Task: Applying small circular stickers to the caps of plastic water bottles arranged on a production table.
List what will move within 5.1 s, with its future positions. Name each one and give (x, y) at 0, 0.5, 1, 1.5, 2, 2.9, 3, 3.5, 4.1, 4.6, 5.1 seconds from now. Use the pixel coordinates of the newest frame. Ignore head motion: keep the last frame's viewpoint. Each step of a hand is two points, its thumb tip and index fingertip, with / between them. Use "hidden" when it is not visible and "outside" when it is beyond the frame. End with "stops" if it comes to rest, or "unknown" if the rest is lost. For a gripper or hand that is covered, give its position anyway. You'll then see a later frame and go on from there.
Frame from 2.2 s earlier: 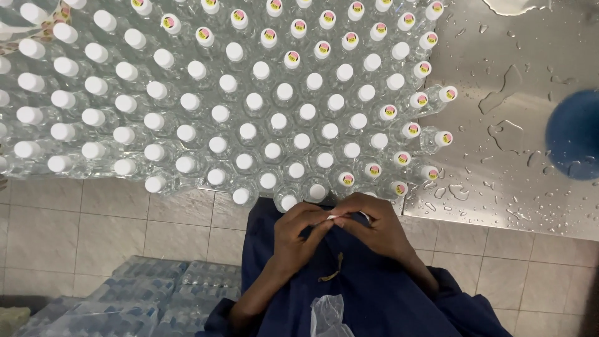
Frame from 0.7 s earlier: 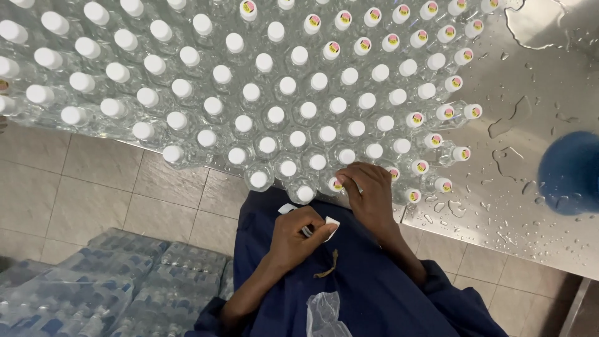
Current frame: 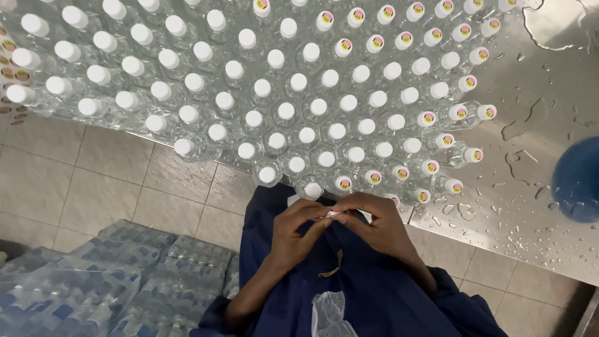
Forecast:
white sticker backing strip: (331, 215) (325, 227) (317, 226) (316, 225) (313, 221) (323, 213) (325, 217) (324, 212) (324, 211) (332, 209) (343, 209)
round pink and yellow sticker: (335, 214) (324, 197) (311, 192) stops
round pink and yellow sticker: hidden hidden hidden hidden hidden (328, 212) (344, 186) (353, 155) stops
left hand: (330, 219)/(331, 206) (329, 226)/(317, 235) (320, 224)/(307, 235) (318, 222)/(307, 232) (317, 218)/(308, 227) (327, 216)/(319, 217) (329, 219)/(319, 221) (327, 213)/(314, 219) (328, 214)/(314, 220) (339, 212)/(321, 219) (341, 211)/(340, 205)
right hand: (337, 217)/(332, 205) (324, 195)/(324, 194) (313, 192)/(315, 191) (311, 185)/(312, 180) (319, 224)/(315, 207) (329, 210)/(328, 203) (344, 190)/(345, 185) (356, 155)/(359, 154) (352, 149)/(356, 148) (342, 216)/(341, 199) (351, 210)/(347, 200)

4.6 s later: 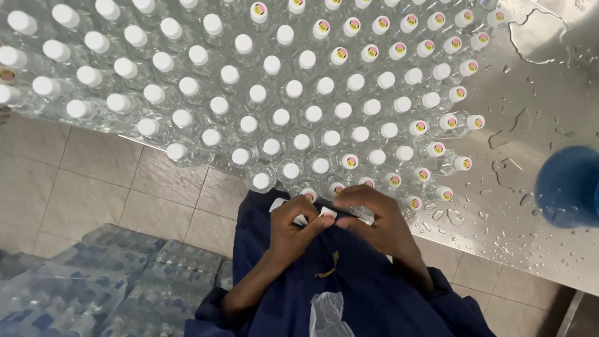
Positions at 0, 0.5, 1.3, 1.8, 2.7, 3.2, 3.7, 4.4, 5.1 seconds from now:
white sticker backing strip: (328, 214) (338, 214) (345, 214) (344, 213) (360, 207) (362, 209) (361, 209) (361, 207) (391, 209)
round pink and yellow sticker: hidden (343, 213) (379, 159) stops
round pink and yellow sticker: hidden hidden hidden hidden (364, 205) (401, 171) (401, 153) stops
left hand: (335, 217)/(317, 225) (336, 216)/(336, 210) (349, 213)/(337, 220) (347, 212)/(337, 221) (361, 210)/(359, 201) (365, 214)/(355, 214) (364, 213)/(350, 217) (365, 208)/(351, 215) (391, 211)/(386, 207)
right hand: (338, 222)/(336, 204) (346, 215)/(342, 205) (381, 160)/(383, 159) (378, 153)/(387, 138) (364, 208)/(363, 198) (402, 170)/(404, 166) (407, 151)/(409, 152) (422, 146)/(417, 143) (395, 208)/(395, 199)

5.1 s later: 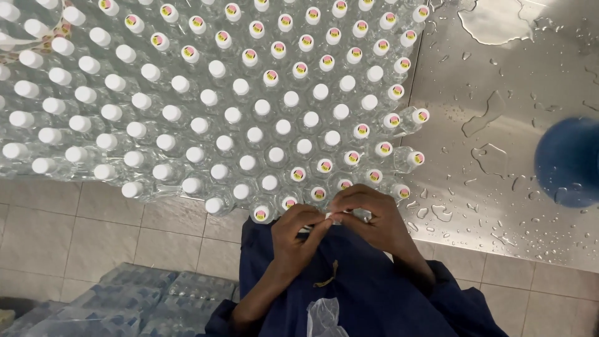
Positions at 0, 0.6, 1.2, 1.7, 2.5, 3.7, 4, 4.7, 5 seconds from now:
white sticker backing strip: (330, 217) (326, 236) (315, 219) (320, 196) (327, 207) (324, 200) (312, 194) stops
round pink and yellow sticker: (334, 216) (330, 139) stops
round pink and yellow sticker: hidden hidden hidden (324, 195) (376, 103) (369, 105) stops
left hand: (332, 218)/(327, 216) (328, 237)/(318, 246) (318, 217)/(307, 226) (324, 199)/(317, 197) (334, 208)/(316, 219) (327, 201)/(312, 214) (319, 187)/(300, 205) (316, 193)/(314, 189) (318, 194)/(314, 192)
right hand: (334, 215)/(331, 206) (333, 137)/(334, 139) (335, 128)/(332, 130) (327, 195)/(321, 187) (380, 103)/(381, 103) (375, 93)/(375, 99) (341, 166)/(337, 147) (320, 194)/(316, 185) (321, 191)/(317, 183)

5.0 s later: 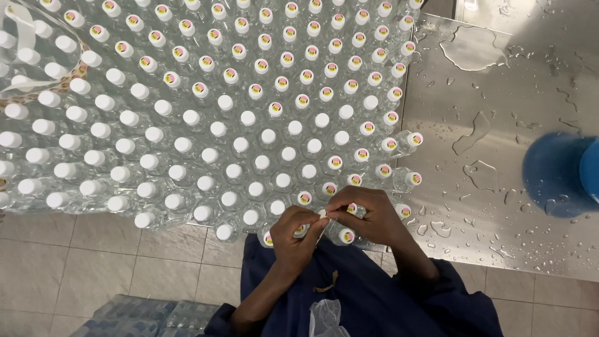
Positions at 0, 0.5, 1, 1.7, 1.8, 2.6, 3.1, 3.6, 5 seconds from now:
round pink and yellow sticker: (327, 213) (326, 213) (325, 212) (367, 129) (352, 136) (341, 140) stops
round pink and yellow sticker: hidden hidden hidden hidden hidden hidden hidden (327, 213) (370, 103)
left hand: (327, 217)/(323, 215) (324, 215)/(322, 216) (323, 214)/(321, 215) (330, 224)/(320, 234) (329, 224)/(320, 232) (323, 219)/(313, 230) (322, 213)/(312, 222) (327, 217)/(321, 219) (321, 217)/(313, 228)
right hand: (330, 215)/(326, 207) (328, 213)/(326, 208) (326, 214)/(326, 209) (367, 127)/(369, 131) (352, 136)/(353, 137) (337, 140)/(343, 134) (323, 219)/(319, 206) (329, 211)/(328, 206) (377, 93)/(372, 90)

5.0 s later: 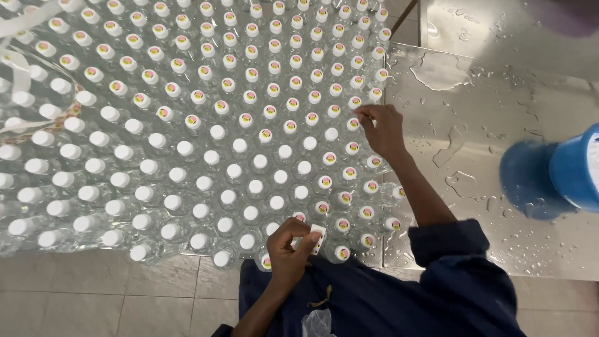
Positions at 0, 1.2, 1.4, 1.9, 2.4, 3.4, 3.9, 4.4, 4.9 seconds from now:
round pink and yellow sticker: hidden (346, 169) (339, 134) (330, 133) stops
round pink and yellow sticker: hidden hidden hidden hidden hidden (322, 187) (309, 142) stops
left hand: (317, 232)/(311, 244) (327, 232)/(324, 239) (326, 235)/(322, 245) (321, 230)/(317, 244) (315, 228)/(312, 241) (316, 230)/(310, 241) (310, 230)/(307, 240) (314, 228)/(309, 238) (308, 227)/(302, 238)
right hand: (360, 114)/(355, 112) (345, 169)/(345, 168) (338, 135)/(338, 136) (331, 129)/(331, 122) (337, 128)/(331, 124) (323, 185)/(322, 186) (310, 140)/(313, 142) (310, 131)/(312, 138) (313, 230)/(309, 221)

